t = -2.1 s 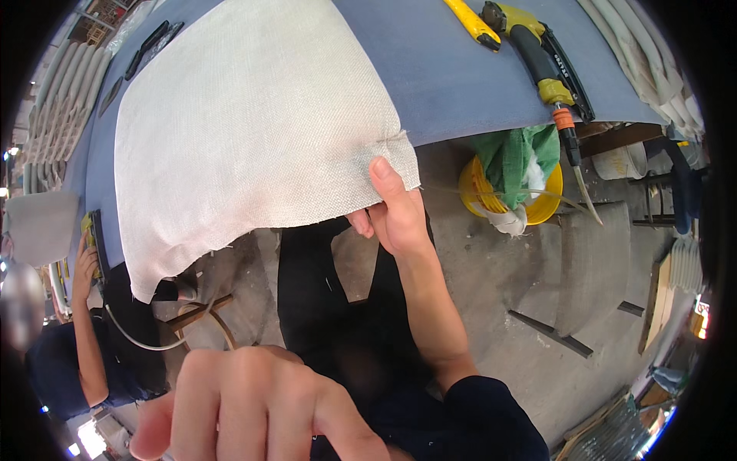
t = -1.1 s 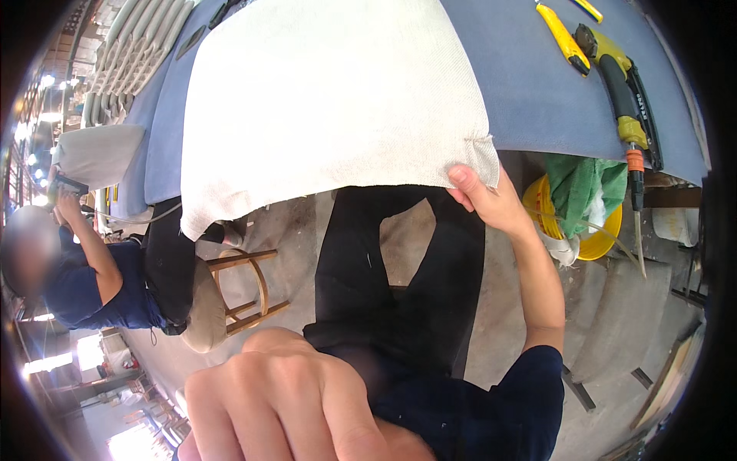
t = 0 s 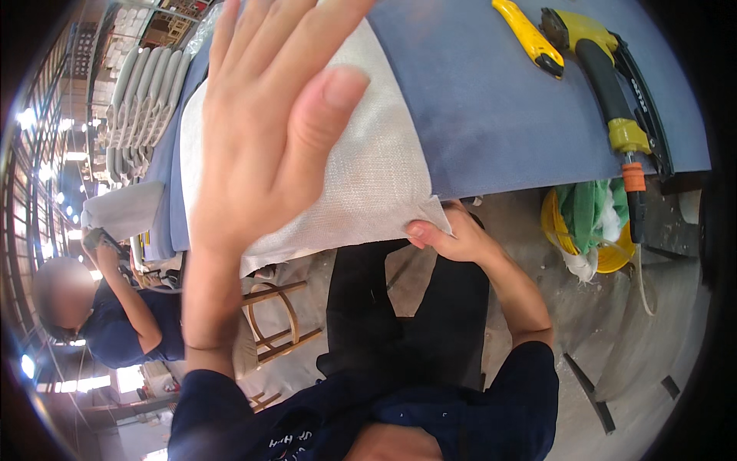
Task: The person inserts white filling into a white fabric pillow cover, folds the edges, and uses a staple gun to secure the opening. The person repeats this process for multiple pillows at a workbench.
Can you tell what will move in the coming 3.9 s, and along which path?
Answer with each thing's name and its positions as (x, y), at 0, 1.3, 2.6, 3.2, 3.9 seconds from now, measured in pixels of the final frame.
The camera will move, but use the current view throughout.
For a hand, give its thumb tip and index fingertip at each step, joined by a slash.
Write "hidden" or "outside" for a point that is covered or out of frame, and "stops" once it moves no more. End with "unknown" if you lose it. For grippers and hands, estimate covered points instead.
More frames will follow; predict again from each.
white fabric-covered cushion: (328, 144) (271, 156) (287, 169) (262, 188) (225, 218)
yellow and black pneumatic staple gun: (599, 67) (599, 67) (445, 276) (447, 263) (450, 295)
left hand: (404, 124)/(415, 37) (414, 210)/(426, 130) (396, 185)/(424, 126) unknown
right hand: (407, 230)/(420, 241) (510, 187)/(524, 186) (402, 281)/(429, 259) (406, 273)/(433, 247) (429, 292)/(443, 276)

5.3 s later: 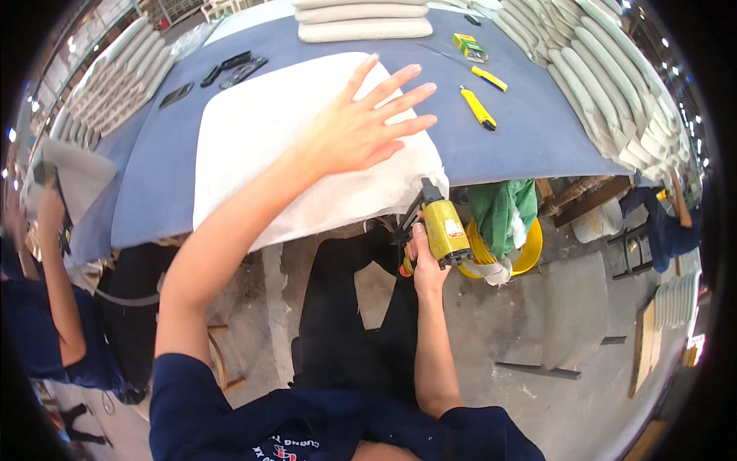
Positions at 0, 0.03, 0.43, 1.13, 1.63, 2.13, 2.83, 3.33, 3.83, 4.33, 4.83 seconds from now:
white fabric-covered cushion: (311, 148) (311, 146) (320, 146) (332, 146) (332, 146) (332, 146) (332, 146) (332, 146) (333, 153) stops
yellow and black pneumatic staple gun: (441, 228) (439, 225) (432, 233) (435, 233) (434, 231) (434, 232) (439, 230) (435, 233) (439, 259) (442, 259) (435, 247)
left hand: (395, 144)/(432, 120) (396, 149)/(436, 124) (396, 123)/(425, 101) (432, 176)/(465, 154) (375, 206)/(438, 253) (386, 244)/(412, 246) (381, 259)/(376, 273) (391, 224)/(386, 224) (406, 155)/(417, 128) (400, 187)/(425, 153) (395, 188)/(429, 159)
right hand: (414, 226)/(417, 214) (414, 225)/(417, 213) (406, 233)/(408, 225) (409, 228)/(413, 225) (409, 230)/(410, 220) (407, 232)/(408, 221) (412, 231)/(413, 219) (408, 233)/(410, 223) (409, 256)/(412, 245) (408, 257)/(414, 248) (404, 248)/(417, 233)

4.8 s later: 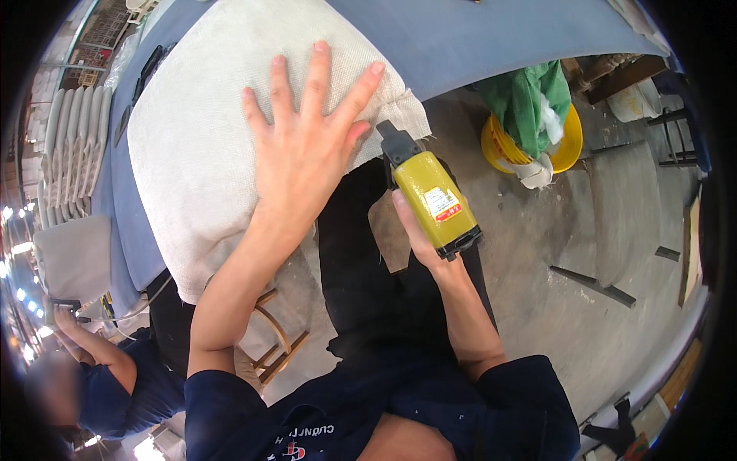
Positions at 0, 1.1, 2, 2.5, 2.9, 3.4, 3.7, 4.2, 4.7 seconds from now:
white fabric-covered cushion: (259, 115) (249, 121) (255, 128) (249, 130) (244, 116) (248, 134) (243, 126) (237, 123) (246, 131)
yellow and black pneumatic staple gun: (431, 196) (408, 185) (410, 183) (382, 194) (400, 169) (397, 195) (382, 202) (379, 191) (393, 189)
left hand: (354, 124)/(382, 70) (341, 132)/(384, 70) (333, 128)/(366, 81) (317, 132)/(370, 84) (283, 80)/(284, 38) (318, 145)/(343, 95) (314, 151)/(348, 97) (315, 144)/(321, 78) (288, 114)/(292, 68)
right hand: (392, 199)/(405, 174) (381, 193)/(393, 179) (375, 197)/(389, 172) (361, 203)/(369, 181) (369, 181)/(378, 166) (364, 208)/(376, 181) (351, 211)/(364, 193) (351, 204)/(359, 185) (361, 200)/(370, 177)

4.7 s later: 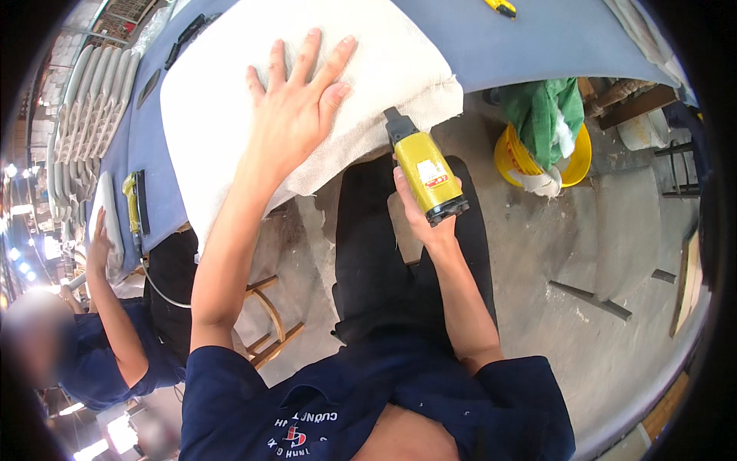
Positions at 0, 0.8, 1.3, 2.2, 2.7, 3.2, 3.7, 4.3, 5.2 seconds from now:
white fabric-covered cushion: (299, 92) (305, 94) (290, 91) (299, 114) (288, 108) (287, 115) (292, 118) (293, 108) (284, 128)
yellow and black pneumatic staple gun: (425, 169) (382, 199) (418, 165) (382, 200) (384, 188) (403, 190) (364, 201) (363, 205) (376, 198)
left hand: (342, 84)/(351, 45) (325, 137)/(376, 85) (308, 60)/(314, 26) (322, 138)/(366, 97) (317, 126)/(328, 74) (326, 132)/(332, 89) (310, 147)/(346, 105) (311, 146)/(338, 100) (307, 152)/(327, 114)
right hand: (394, 176)/(405, 156) (363, 207)/(374, 185) (388, 172)/(398, 157) (355, 208)/(366, 189) (361, 199)/(370, 173) (371, 199)/(381, 180) (342, 209)/(352, 192) (341, 213)/(351, 194) (345, 215)/(356, 188)

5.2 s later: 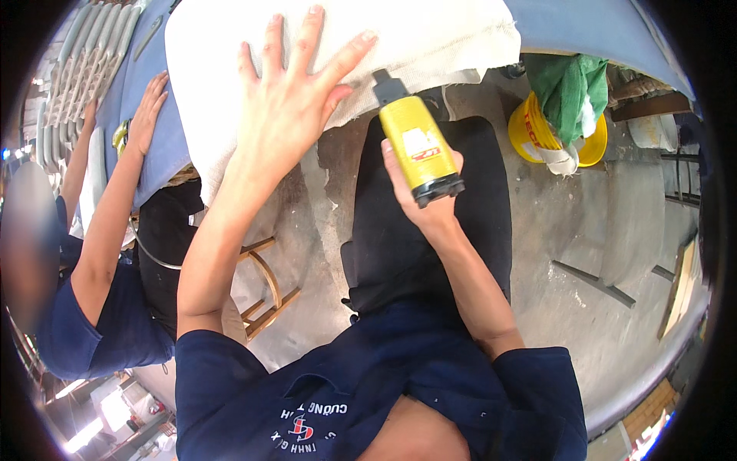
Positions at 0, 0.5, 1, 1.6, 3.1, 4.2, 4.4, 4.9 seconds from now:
white fabric-covered cushion: (322, 48) (326, 47) (325, 33) (307, 50) (296, 42) (277, 30) (275, 36) (313, 36)
yellow and black pneumatic staple gun: (417, 141) (372, 161) (414, 125) (391, 153) (552, 6) outside stops
left hand: (342, 82)/(375, 40) (315, 88)/(371, 44) (272, 15)/outside (326, 90)/(350, 44) (392, 239)/(375, 184) (256, 144)/(215, 138) (278, 159)/(215, 153) (352, 184)/(372, 206)
right hand: (380, 157)/(395, 127) (350, 171)/(365, 151) (382, 146)/(398, 122) (357, 169)/(369, 140) (528, 18)/(533, 11) (430, 8)/outside (433, 19)/outside (458, 5)/outside

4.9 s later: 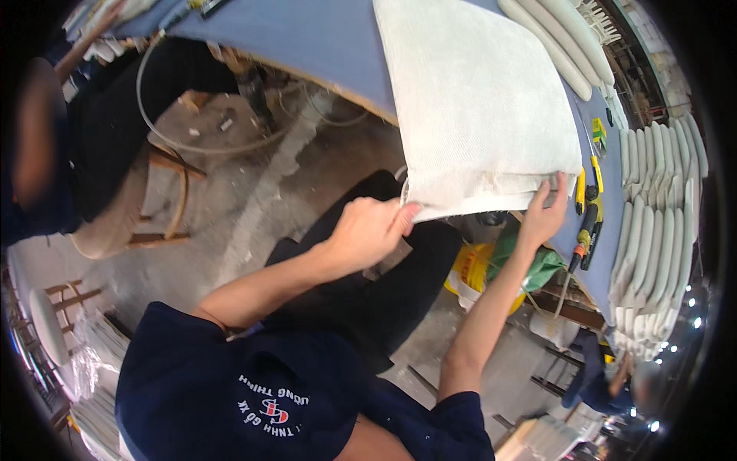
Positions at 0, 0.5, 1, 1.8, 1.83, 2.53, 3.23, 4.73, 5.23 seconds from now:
white fabric-covered cushion: (484, 109) (472, 93) (479, 90) (476, 91) (476, 92) (471, 102) (467, 105) (488, 94) (491, 93)
left hand: (417, 208)/(399, 231) (410, 221)/(399, 213) (403, 222)/(397, 216) (391, 222)/(390, 218) (390, 220)/(389, 216) (415, 140)/(457, 132) (409, 158)/(453, 136) (404, 182)/(470, 161) (402, 184)/(467, 161)
right hand: (544, 182)/(560, 173) (433, 209)/(434, 213) (407, 203)/(418, 198) (403, 175)/(415, 175) (404, 176)/(415, 176) (405, 181)/(414, 177) (412, 197)/(424, 181) (415, 206)/(432, 188) (426, 200)/(445, 176)

